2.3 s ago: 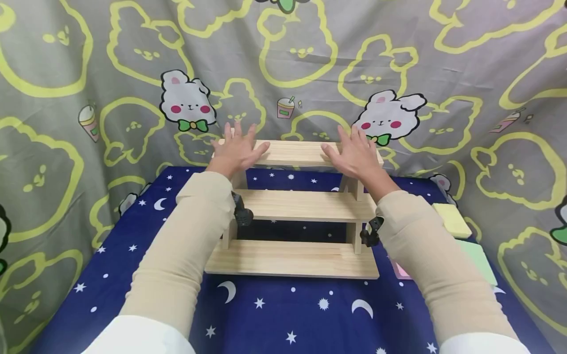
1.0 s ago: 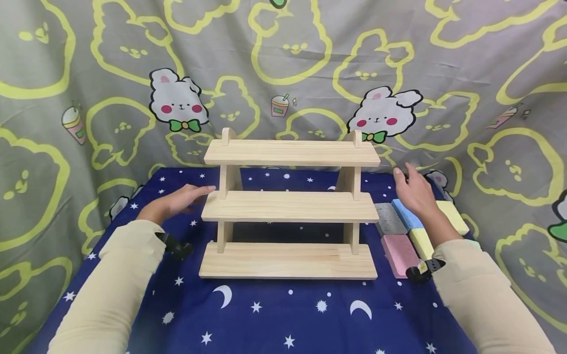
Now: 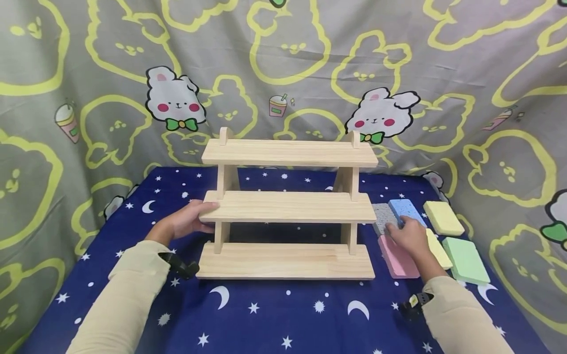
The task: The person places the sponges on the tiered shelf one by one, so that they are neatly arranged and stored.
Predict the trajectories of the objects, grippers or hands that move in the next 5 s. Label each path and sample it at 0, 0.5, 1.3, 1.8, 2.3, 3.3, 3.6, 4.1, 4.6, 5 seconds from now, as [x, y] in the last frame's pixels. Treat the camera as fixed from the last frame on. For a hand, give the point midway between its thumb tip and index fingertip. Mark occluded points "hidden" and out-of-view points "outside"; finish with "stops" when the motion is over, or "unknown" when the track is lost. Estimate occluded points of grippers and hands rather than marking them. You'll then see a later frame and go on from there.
gray speckled sponge: [384, 217] [384, 216] [385, 213] [388, 204] [399, 189] [396, 155] [371, 151] [335, 152] [319, 149] [302, 149]
right hand: [399, 221] [393, 224] [390, 224] [400, 211] [411, 195] [409, 158] [384, 155] [345, 153] [329, 150] [312, 149]

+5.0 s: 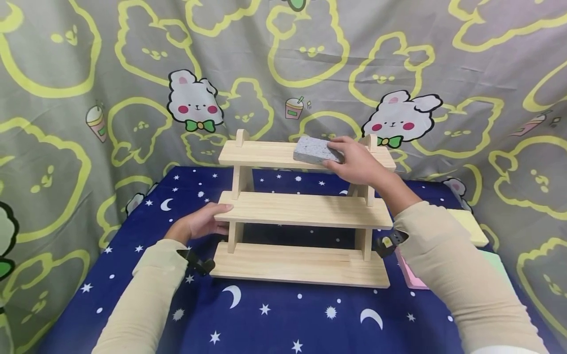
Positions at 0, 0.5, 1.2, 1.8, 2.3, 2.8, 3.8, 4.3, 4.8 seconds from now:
gray speckled sponge: [317, 151] [299, 150] [278, 148] [268, 148] stops
right hand: [327, 152] [308, 150] [285, 148] [275, 148] [272, 148] [282, 144] [323, 153] [349, 156] [373, 160]

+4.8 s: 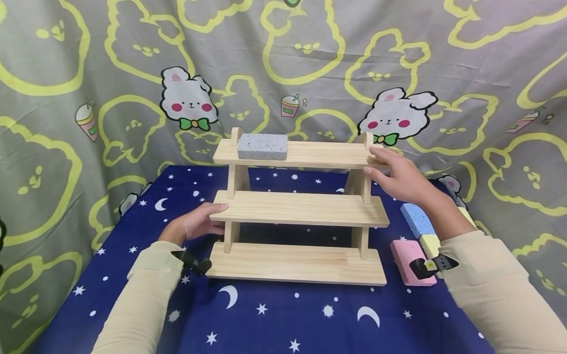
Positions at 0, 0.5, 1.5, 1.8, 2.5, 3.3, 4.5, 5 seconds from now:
pink sponge: [412, 263] [412, 263] [412, 263] [412, 262] [411, 260] [418, 250] [417, 199] [407, 173]
right hand: [370, 158] [393, 167] [420, 240] [418, 254] [412, 269] [425, 252] [424, 200] [413, 175]

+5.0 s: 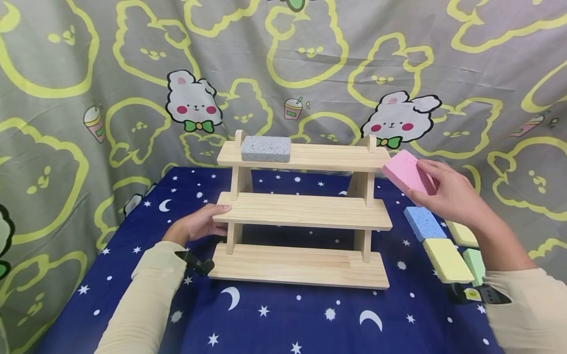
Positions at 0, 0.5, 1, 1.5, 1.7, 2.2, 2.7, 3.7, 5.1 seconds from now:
pink sponge: [409, 175] [389, 165] [376, 160] [368, 158] [365, 157] [347, 155] [337, 154] [330, 152] [330, 152]
right hand: [416, 178] [397, 165] [385, 160] [375, 159] [370, 157] [351, 156] [339, 155] [328, 155] [328, 156]

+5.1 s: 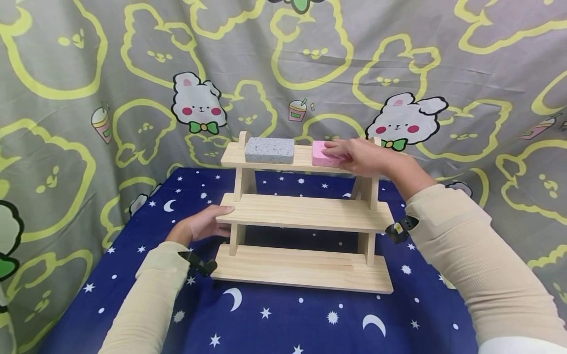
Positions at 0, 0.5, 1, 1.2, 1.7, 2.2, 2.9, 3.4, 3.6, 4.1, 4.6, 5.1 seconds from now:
right hand: [332, 158] [339, 159] [353, 157] [358, 157] [373, 157] [397, 164] [416, 185] [426, 199] [429, 206] [437, 221] [438, 228] [440, 233]

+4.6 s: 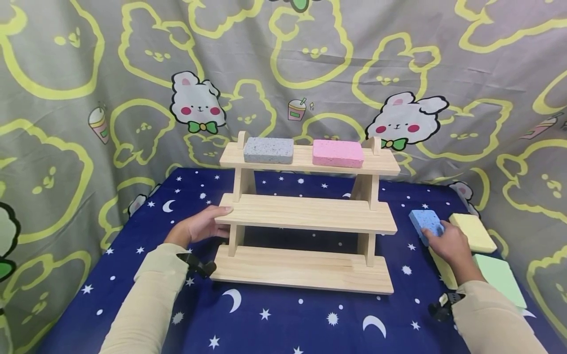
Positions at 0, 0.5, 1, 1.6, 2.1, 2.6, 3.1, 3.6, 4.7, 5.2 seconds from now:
blue sponge: [428, 225] [428, 225] [429, 225] [430, 221] [422, 214] [420, 213] [420, 214] [421, 216] [371, 216] [343, 217]
right hand: [438, 228] [440, 233] [440, 234] [441, 228] [435, 220] [433, 216] [434, 217] [437, 219] [388, 219] [359, 219]

